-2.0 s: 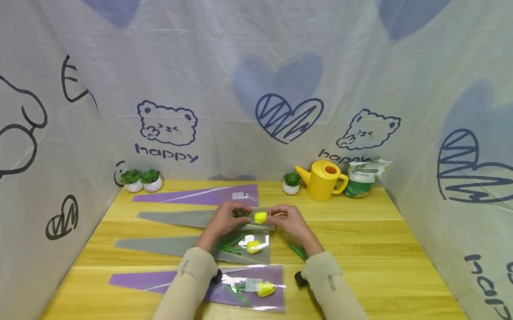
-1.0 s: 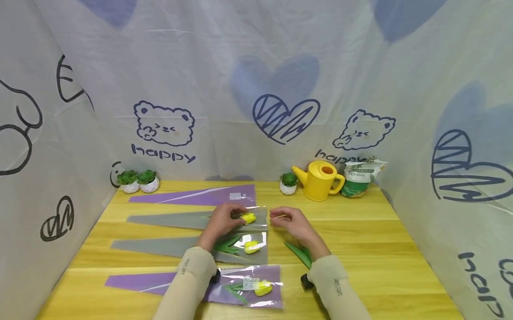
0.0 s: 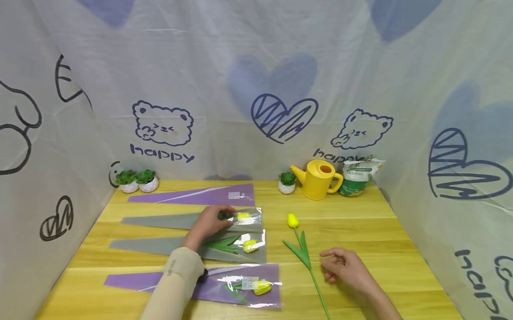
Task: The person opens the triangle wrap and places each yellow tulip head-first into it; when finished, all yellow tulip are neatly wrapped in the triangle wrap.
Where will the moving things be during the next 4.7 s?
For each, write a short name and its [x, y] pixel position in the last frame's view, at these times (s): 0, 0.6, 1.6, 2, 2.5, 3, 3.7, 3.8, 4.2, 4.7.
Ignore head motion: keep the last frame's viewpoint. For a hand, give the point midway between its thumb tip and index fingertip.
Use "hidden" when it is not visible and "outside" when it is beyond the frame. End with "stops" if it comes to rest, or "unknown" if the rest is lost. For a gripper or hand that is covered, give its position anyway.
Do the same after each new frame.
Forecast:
yellow tulip with green stem: [305, 257] [306, 260] [307, 258] [310, 255] [311, 251] [317, 241] [318, 234] [318, 234] [318, 234] [323, 222]
left hand: [234, 214] [232, 215] [230, 213] [232, 191] [239, 199] [238, 201] [239, 199] [239, 199] [237, 200] [235, 196]
right hand: [315, 253] [305, 265] [307, 270] [307, 269] [308, 269] [310, 253] [312, 247] [312, 247] [312, 246] [313, 232]

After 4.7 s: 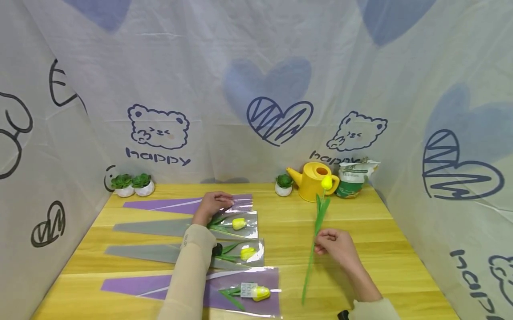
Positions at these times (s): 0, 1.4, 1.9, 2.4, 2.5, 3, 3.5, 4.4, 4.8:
yellow tulip with green stem: [317, 224] [290, 195] [277, 198] [272, 200] [272, 200] [271, 207] [268, 207] [270, 209] [267, 204]
right hand: [310, 234] [277, 195] [265, 198] [259, 199] [259, 200] [270, 205] [299, 192] [295, 205] [292, 200]

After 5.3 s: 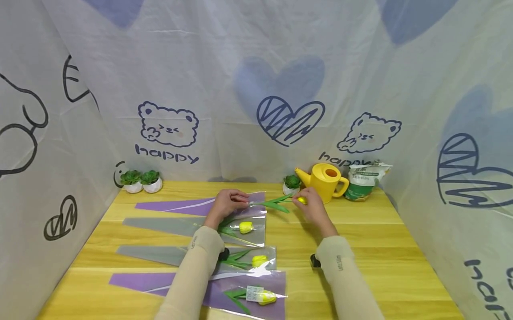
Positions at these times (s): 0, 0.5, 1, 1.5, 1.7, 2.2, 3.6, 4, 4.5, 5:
yellow tulip with green stem: [265, 204] [257, 204] [255, 204] [254, 205] [254, 205] [255, 209] [247, 210] [244, 209] stops
right hand: [290, 198] [280, 199] [276, 198] [270, 200] [268, 201] [277, 203] [268, 202] [266, 203] [263, 204] [262, 204]

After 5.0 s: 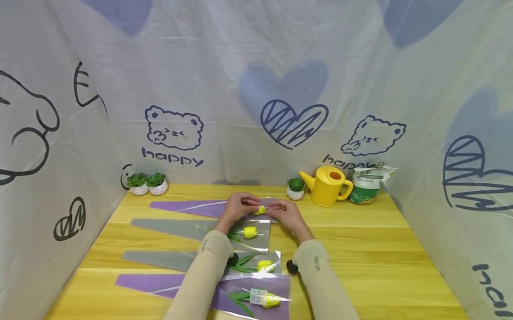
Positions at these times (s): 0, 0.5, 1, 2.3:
yellow tulip with green stem: [245, 212] [243, 211] [241, 210] [235, 207]
left hand: [258, 202] [255, 202] [248, 199] [202, 193]
right hand: [266, 206] [272, 201] [273, 203] [303, 185]

